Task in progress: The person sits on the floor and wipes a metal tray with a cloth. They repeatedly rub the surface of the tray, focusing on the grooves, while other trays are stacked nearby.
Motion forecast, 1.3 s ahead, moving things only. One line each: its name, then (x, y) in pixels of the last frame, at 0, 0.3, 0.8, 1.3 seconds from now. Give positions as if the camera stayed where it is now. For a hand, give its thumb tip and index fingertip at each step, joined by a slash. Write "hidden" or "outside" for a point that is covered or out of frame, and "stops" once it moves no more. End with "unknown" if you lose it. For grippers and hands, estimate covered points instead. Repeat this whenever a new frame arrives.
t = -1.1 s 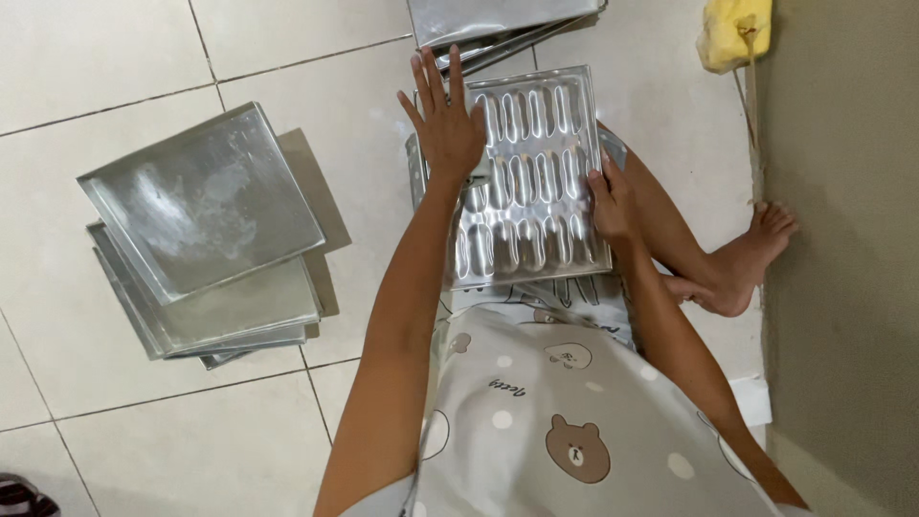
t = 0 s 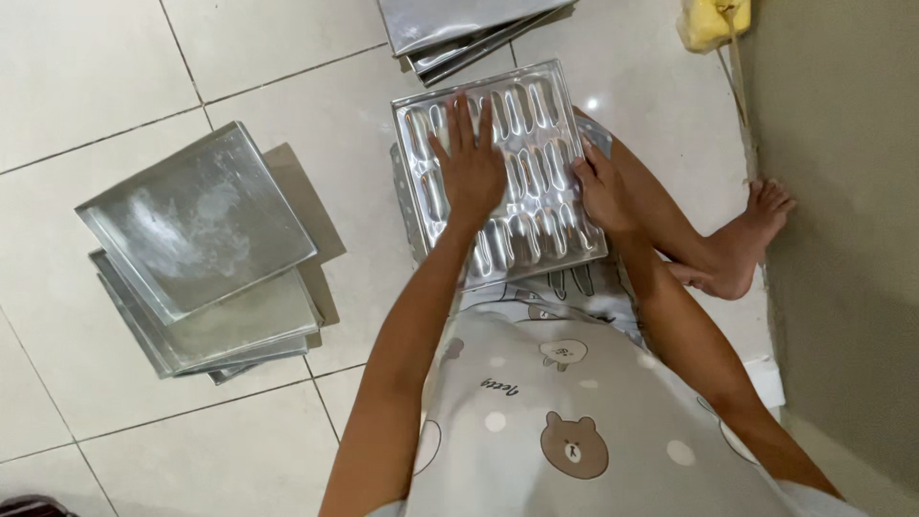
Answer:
left hand: (496, 149)/(486, 97) (514, 177)/(501, 127) (518, 157)/(502, 114) (529, 117)/(515, 74)

